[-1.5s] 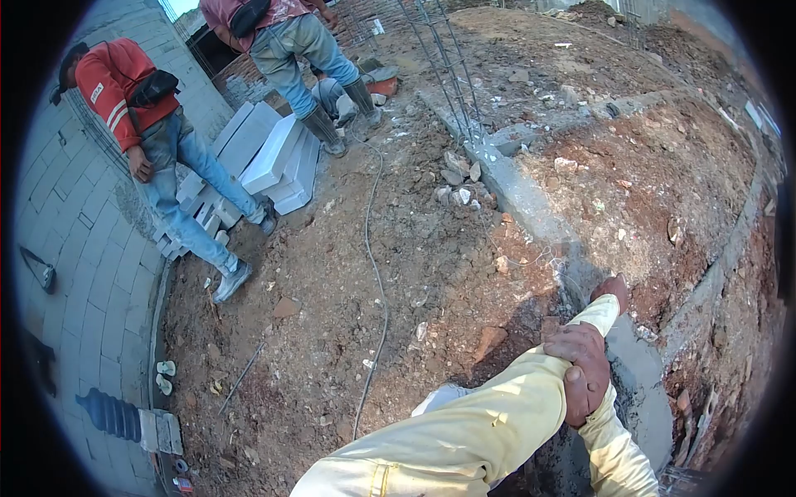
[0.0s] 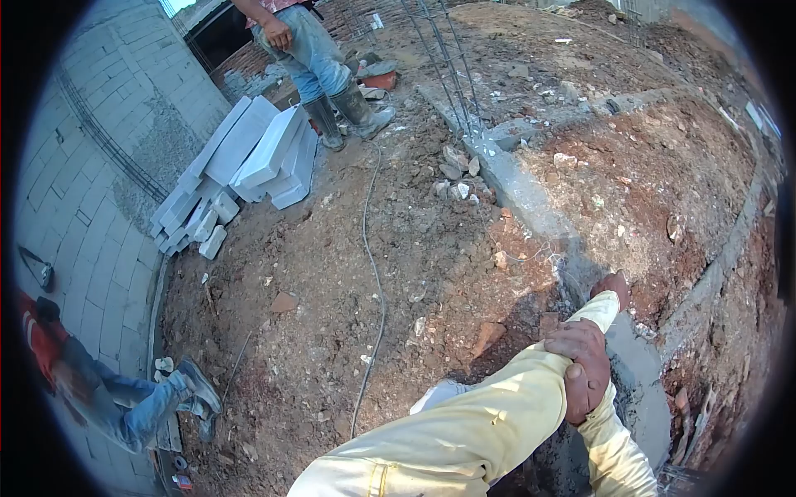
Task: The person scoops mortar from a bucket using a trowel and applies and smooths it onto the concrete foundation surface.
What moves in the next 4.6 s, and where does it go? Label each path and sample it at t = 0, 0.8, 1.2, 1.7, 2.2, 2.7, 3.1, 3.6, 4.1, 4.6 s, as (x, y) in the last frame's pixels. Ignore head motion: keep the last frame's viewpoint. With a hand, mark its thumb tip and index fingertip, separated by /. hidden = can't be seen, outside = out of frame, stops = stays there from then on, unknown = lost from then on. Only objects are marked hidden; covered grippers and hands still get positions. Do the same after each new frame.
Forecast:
right hand: (571, 363)/(553, 348) (571, 362)/(553, 346) (571, 363)/(554, 346) (571, 364)/(554, 347) (572, 364)/(554, 346) (570, 362)/(553, 344) (565, 364)/(561, 352) (562, 369)/(558, 355) (570, 364)/(565, 349) (580, 349)/(577, 337)

